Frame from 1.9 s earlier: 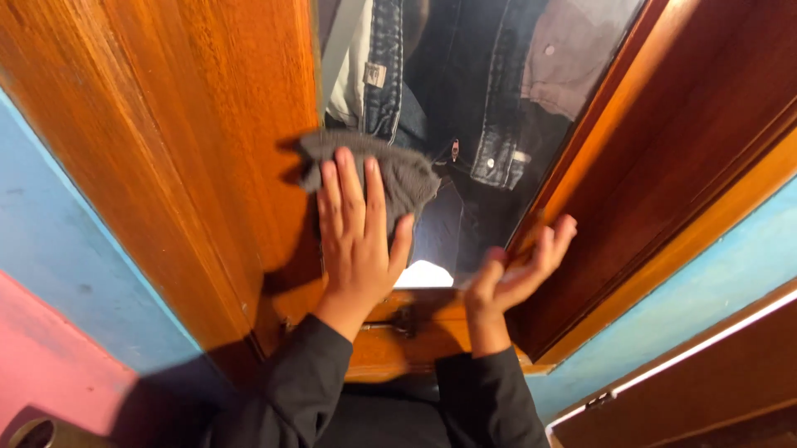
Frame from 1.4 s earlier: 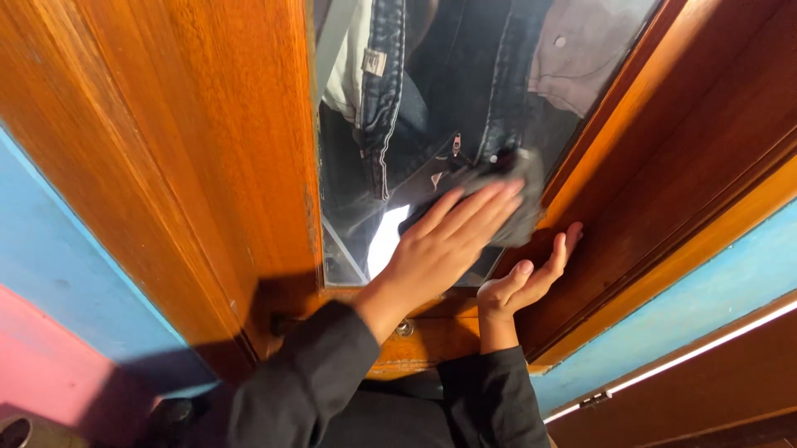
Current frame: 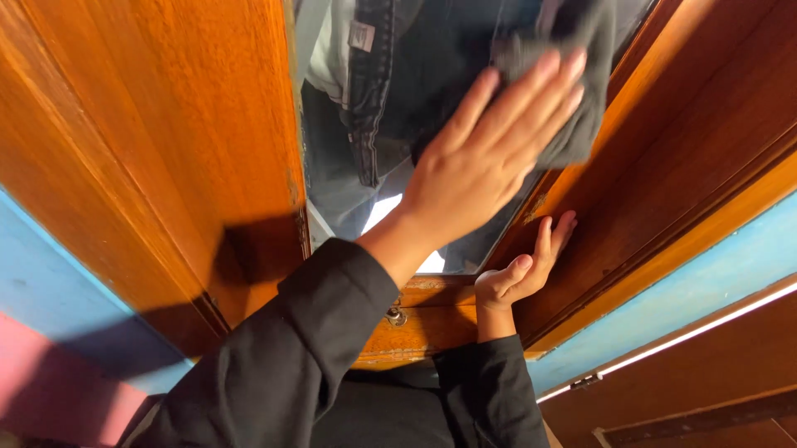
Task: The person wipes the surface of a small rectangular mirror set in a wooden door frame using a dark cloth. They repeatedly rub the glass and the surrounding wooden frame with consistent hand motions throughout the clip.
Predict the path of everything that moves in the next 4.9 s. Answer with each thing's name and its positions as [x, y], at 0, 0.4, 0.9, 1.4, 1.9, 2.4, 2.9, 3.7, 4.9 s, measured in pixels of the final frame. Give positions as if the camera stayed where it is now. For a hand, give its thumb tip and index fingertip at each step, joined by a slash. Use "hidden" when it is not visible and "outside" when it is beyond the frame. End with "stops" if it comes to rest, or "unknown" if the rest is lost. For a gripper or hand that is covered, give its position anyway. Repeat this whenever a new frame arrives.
dark gray cloth: [548, 87] [456, 244] [496, 182] [494, 92] [436, 256] [449, 122] [372, 140] [397, 147] [465, 236]
left hand: [541, 145]/[583, 85] [458, 269]/[485, 244] [497, 210]/[536, 172] [505, 147]/[533, 66] [442, 283]/[470, 255] [465, 180]/[492, 105] [409, 194]/[398, 127] [437, 200]/[424, 140] [464, 262]/[496, 228]
right hand: [529, 259]/[552, 217] [529, 265]/[549, 217] [530, 263]/[546, 221] [530, 263]/[549, 223] [527, 265]/[552, 222] [529, 265]/[548, 225] [526, 261]/[551, 221] [527, 262]/[547, 225] [513, 268]/[545, 225]

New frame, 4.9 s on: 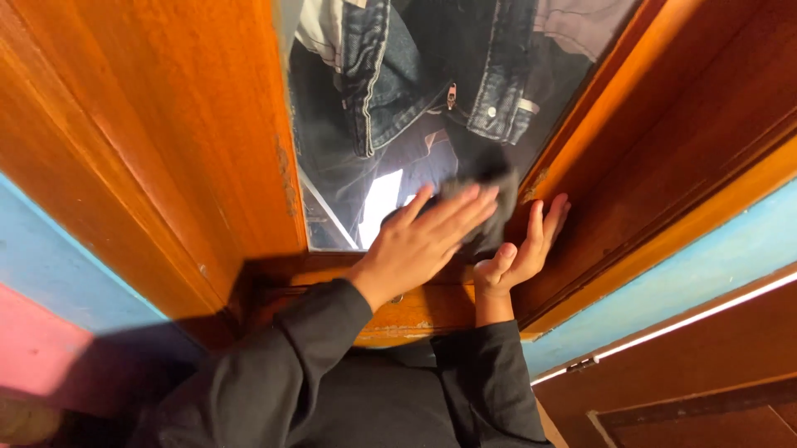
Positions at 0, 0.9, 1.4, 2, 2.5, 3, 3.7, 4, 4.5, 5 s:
dark gray cloth: [463, 212] [382, 151] [350, 223] [442, 247] [407, 143] [340, 255] [341, 251] [403, 133] [461, 233] [459, 241]
left hand: [462, 239]/[495, 203] [403, 194]/[403, 135] [374, 251]/[364, 207] [448, 283]/[459, 244] [315, 265]/[282, 228] [288, 268]/[261, 227] [290, 271]/[260, 224] [292, 272]/[258, 225] [296, 267]/[263, 226] [298, 265]/[265, 225]
right hand: [511, 244]/[546, 199] [509, 246]/[540, 201] [510, 243]/[538, 201] [500, 258]/[513, 237] [362, 182]/[416, 129] [363, 271]/[328, 253] [355, 269]/[323, 250] [405, 170]/[400, 115] [439, 261]/[462, 223] [436, 268]/[459, 234]

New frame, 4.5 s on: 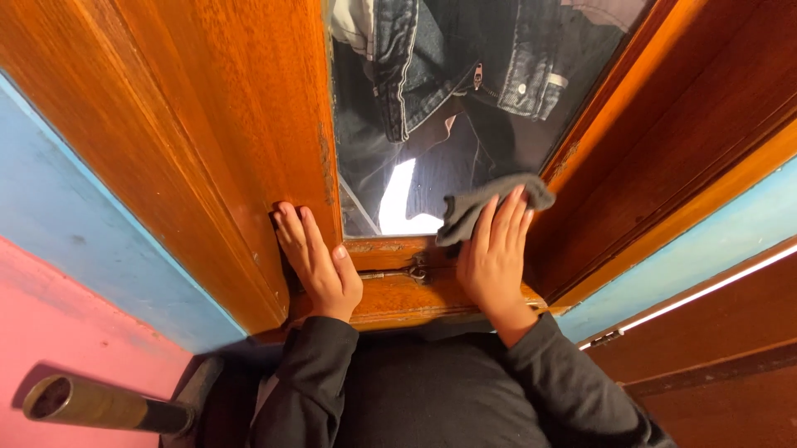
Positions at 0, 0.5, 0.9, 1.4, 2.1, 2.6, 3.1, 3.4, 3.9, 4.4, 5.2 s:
dark gray cloth: [492, 208] [488, 217] [478, 207] [355, 203] [501, 188] [382, 176] [470, 124] [516, 158] [377, 177] [372, 147] [531, 135]
right hand: [470, 236]/[493, 198] [465, 244]/[489, 210] [456, 237]/[477, 197] [369, 228]/[359, 188] [472, 213]/[507, 175] [336, 221]/[349, 171] [430, 159]/[442, 119] [470, 178]/[506, 143] [361, 203]/[341, 174] [364, 175]/[335, 144] [476, 166]/[512, 117]

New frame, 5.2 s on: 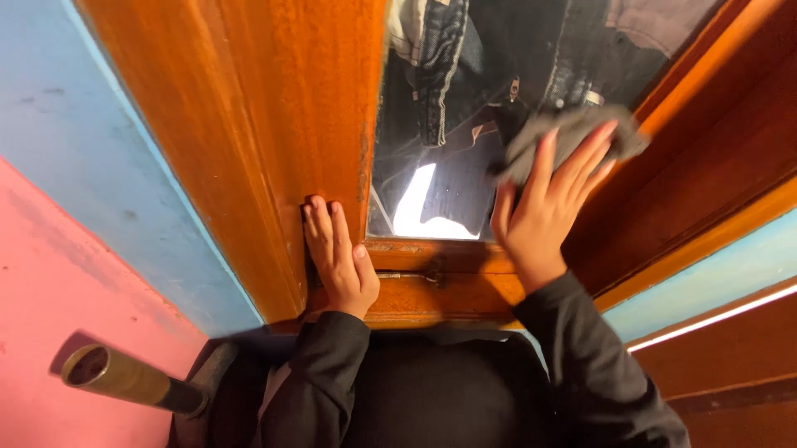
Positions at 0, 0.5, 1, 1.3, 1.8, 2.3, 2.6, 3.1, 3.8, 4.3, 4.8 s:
dark gray cloth: [567, 147] [538, 196] [554, 115] [419, 193] [563, 107] [474, 214] [577, 104] [490, 174] [535, 178] [409, 208] [484, 197]
right hand: [508, 173]/[550, 128] [492, 221]/[524, 181] [462, 146]/[539, 73] [389, 222]/[376, 186] [493, 124]/[552, 72] [454, 235]/[430, 220] [544, 115]/[560, 61] [466, 169]/[452, 167] [501, 190]/[515, 159] [396, 223]/[370, 194] [447, 209]/[462, 168]

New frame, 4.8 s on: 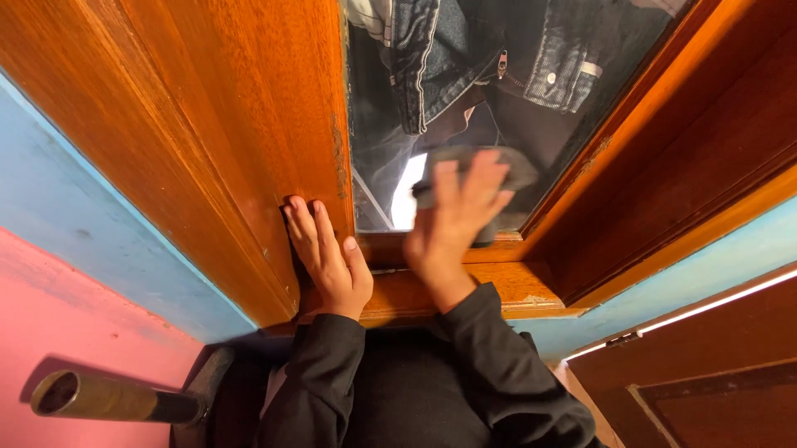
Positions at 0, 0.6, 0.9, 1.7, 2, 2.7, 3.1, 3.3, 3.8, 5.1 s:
dark gray cloth: [473, 184] [535, 185] [395, 212] [402, 190] [566, 146] [570, 138] [403, 158] [552, 149] [404, 166] [458, 108]
right hand: [436, 199]/[446, 154] [496, 190]/[541, 157] [388, 227]/[359, 199] [391, 212]/[367, 176] [528, 152]/[571, 112] [530, 155]/[580, 105] [408, 186]/[376, 135] [524, 167]/[546, 126] [396, 186]/[358, 154] [440, 135]/[420, 88]

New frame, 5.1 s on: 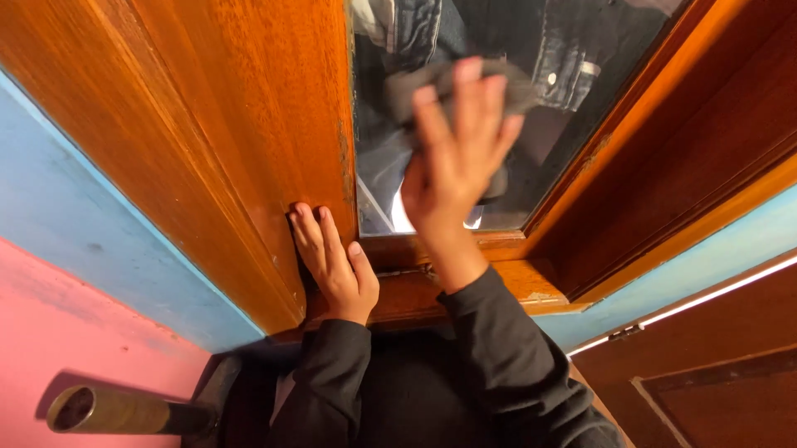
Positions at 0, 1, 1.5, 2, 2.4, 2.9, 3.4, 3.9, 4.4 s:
dark gray cloth: [461, 109] [477, 196] [513, 200] [405, 229] [567, 230] [474, 264] [518, 263] [405, 289] [384, 282]
left hand: [349, 244]/[323, 210] [351, 249]/[323, 210] [350, 247]/[322, 207] [352, 246]/[323, 207] [352, 245]/[322, 206] [357, 240]/[322, 205] [349, 250]/[329, 210] [328, 323]/[322, 269] [342, 311]/[332, 262]
right hand: [443, 136]/[423, 90] [452, 208]/[454, 174] [492, 212]/[517, 180] [402, 256]/[369, 236] [585, 246]/[584, 208] [471, 293]/[462, 274] [532, 290]/[518, 268] [398, 315]/[378, 299] [369, 315]/[351, 299]

